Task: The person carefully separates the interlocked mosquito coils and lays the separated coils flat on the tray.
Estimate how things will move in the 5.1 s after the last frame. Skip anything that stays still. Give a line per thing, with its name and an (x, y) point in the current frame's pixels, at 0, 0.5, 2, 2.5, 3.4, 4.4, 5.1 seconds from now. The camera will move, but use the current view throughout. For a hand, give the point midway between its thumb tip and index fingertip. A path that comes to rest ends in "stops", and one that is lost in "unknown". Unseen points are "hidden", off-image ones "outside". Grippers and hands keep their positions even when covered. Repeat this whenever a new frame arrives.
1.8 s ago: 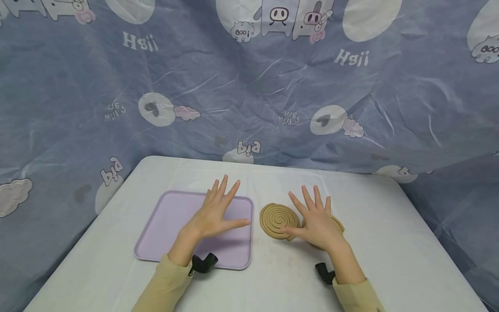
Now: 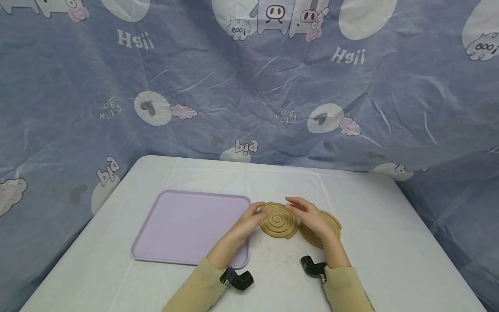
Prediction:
tan spiral mosquito coil: (278, 220) (278, 221) (279, 221) (275, 220) (269, 201) (263, 195) (265, 201)
tan spiral mosquito coil: (279, 220) (280, 221) (281, 221) (276, 220) (270, 201) (264, 195) (266, 201)
left hand: (273, 207) (276, 210) (275, 213) (269, 211) (261, 196) (267, 192) (270, 196)
right hand: (292, 203) (293, 207) (295, 210) (290, 206) (289, 193) (278, 192) (274, 199)

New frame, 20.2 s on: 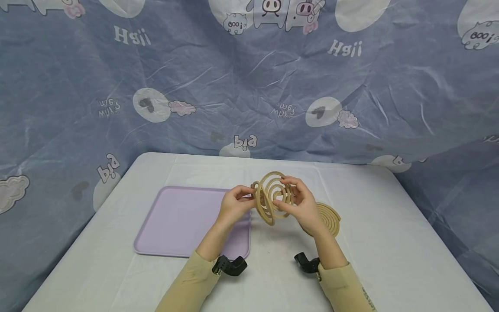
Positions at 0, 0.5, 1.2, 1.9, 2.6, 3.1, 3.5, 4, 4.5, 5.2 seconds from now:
tan spiral mosquito coil: (262, 203) (258, 199) (252, 197) (250, 189) (250, 205) (245, 193) (243, 188) (242, 185) (241, 186) (236, 187)
tan spiral mosquito coil: (275, 195) (279, 193) (281, 194) (282, 186) (284, 206) (284, 194) (285, 189) (285, 184) (282, 191) (280, 205)
left hand: (263, 197) (258, 195) (251, 187) (247, 180) (252, 194) (244, 186) (240, 184) (238, 181) (238, 182) (234, 182)
right hand: (284, 193) (287, 191) (294, 190) (298, 184) (296, 194) (300, 188) (304, 186) (309, 179) (303, 181) (300, 191)

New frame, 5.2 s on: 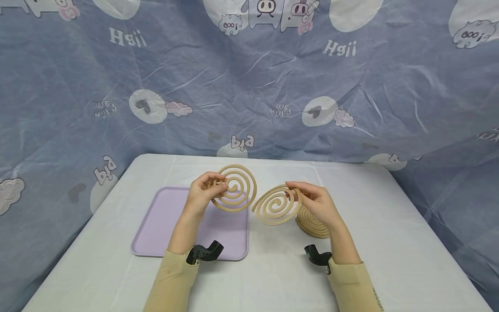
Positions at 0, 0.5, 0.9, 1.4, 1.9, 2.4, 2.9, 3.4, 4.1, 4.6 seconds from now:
tan spiral mosquito coil: (233, 187) (212, 192) (195, 199) (182, 200) (182, 203) stops
tan spiral mosquito coil: (277, 205) (258, 191) (244, 193) (229, 198) (224, 201) (221, 204) stops
left hand: (231, 182) (211, 187) (194, 193) (181, 194) (179, 196) (178, 197) (177, 196) (191, 191) (276, 194) (302, 209)
right hand: (296, 190) (284, 190) (270, 197) (252, 197) (244, 200) (241, 201) (240, 204) (261, 201) (313, 197) (327, 194)

